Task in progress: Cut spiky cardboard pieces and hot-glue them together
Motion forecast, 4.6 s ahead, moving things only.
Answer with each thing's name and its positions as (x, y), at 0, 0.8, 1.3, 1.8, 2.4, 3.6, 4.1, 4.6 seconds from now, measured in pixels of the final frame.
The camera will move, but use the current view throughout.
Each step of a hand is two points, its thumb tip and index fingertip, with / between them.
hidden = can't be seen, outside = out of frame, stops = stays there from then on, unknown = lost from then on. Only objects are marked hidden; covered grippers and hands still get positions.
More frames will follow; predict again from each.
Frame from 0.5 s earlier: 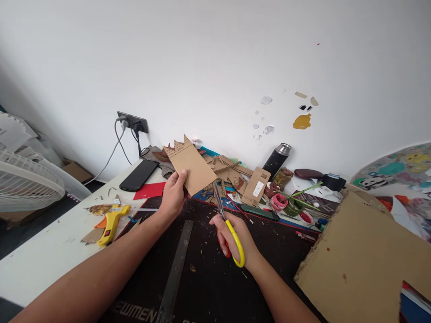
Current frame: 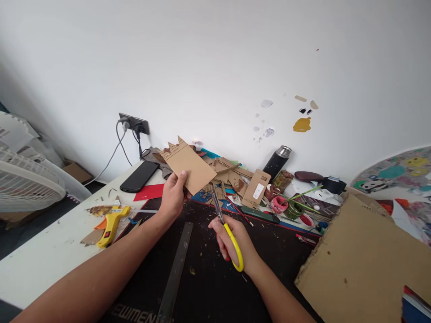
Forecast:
left hand: (188, 169)/(187, 176) (197, 175)/(194, 178) (200, 176)/(195, 182) (200, 177)/(196, 183) (201, 177)/(196, 184) (201, 177)/(195, 185) (202, 179)/(196, 185) (203, 180)/(197, 187)

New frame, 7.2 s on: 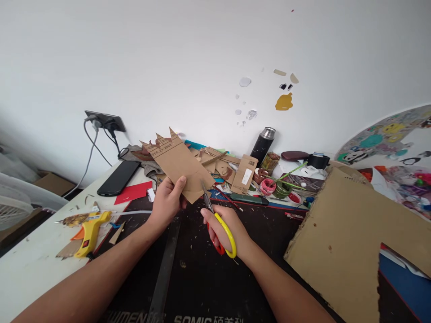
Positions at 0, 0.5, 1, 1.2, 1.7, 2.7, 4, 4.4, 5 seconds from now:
right hand: (202, 208)/(206, 224) (204, 212)/(208, 225) (198, 213)/(205, 224) (196, 213)/(202, 221) (194, 215)/(202, 220) (204, 211)/(210, 225) (195, 222)/(198, 213) unknown

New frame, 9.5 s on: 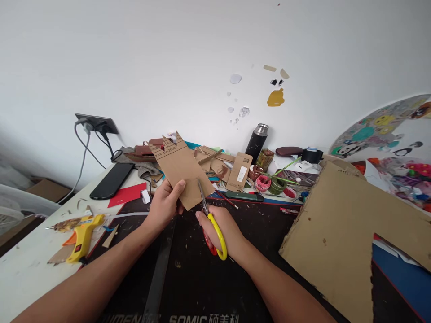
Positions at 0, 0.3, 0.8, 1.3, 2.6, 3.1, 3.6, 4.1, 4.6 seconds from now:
spiky brown cardboard piece: (182, 170) (182, 171) (177, 168) (174, 168) (179, 172) stops
right hand: (196, 213)/(202, 225) (198, 213)/(204, 225) (192, 214)/(200, 225) (186, 221)/(191, 217) (190, 210)/(199, 223) (192, 212)/(202, 225) (195, 215)/(201, 224) stops

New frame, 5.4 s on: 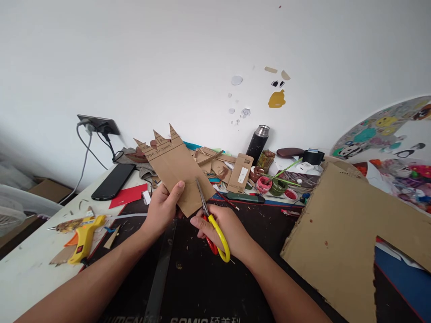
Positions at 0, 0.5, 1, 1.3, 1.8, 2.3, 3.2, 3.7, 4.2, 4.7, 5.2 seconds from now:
right hand: (189, 219)/(197, 224) (188, 219)/(197, 224) (194, 211)/(200, 224) (194, 211)/(201, 224) (194, 211)/(205, 225) (196, 218)/(202, 225) (198, 216)/(201, 225) (194, 218)/(198, 225) (192, 219)/(198, 224) (193, 220)/(199, 227) (197, 217)/(201, 227)

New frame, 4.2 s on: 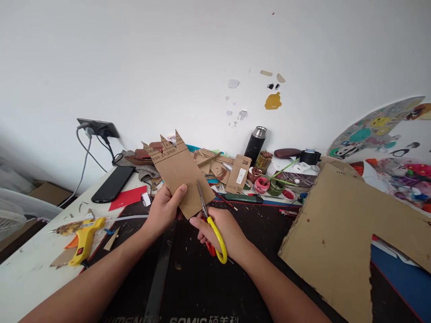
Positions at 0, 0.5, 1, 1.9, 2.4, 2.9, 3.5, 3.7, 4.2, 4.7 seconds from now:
spiky brown cardboard piece: (181, 175) (184, 177) (183, 177) (181, 175) (178, 176) (177, 176) (152, 167) (155, 168) (185, 180) (189, 184)
scissors with yellow and red handles: (209, 223) (210, 223) (208, 224) (208, 224) (206, 221) (205, 220) (201, 228) (206, 221) (219, 208) (219, 208)
left hand: (190, 184)/(184, 192) (190, 185)/(185, 193) (190, 185)/(185, 193) (187, 184)/(183, 192) (183, 182)/(182, 189) (182, 180)/(182, 184) (153, 167)/(148, 171) (158, 169)/(153, 173) (185, 181)/(187, 181) (189, 183)/(191, 184)
right hand: (191, 220)/(197, 224) (192, 221)/(198, 227) (196, 218)/(200, 228) (194, 217)/(199, 227) (190, 218)/(193, 224) (188, 218)/(191, 223) (182, 227)/(186, 233) (188, 215)/(192, 221) (209, 193)/(207, 218) (206, 197)/(209, 210)

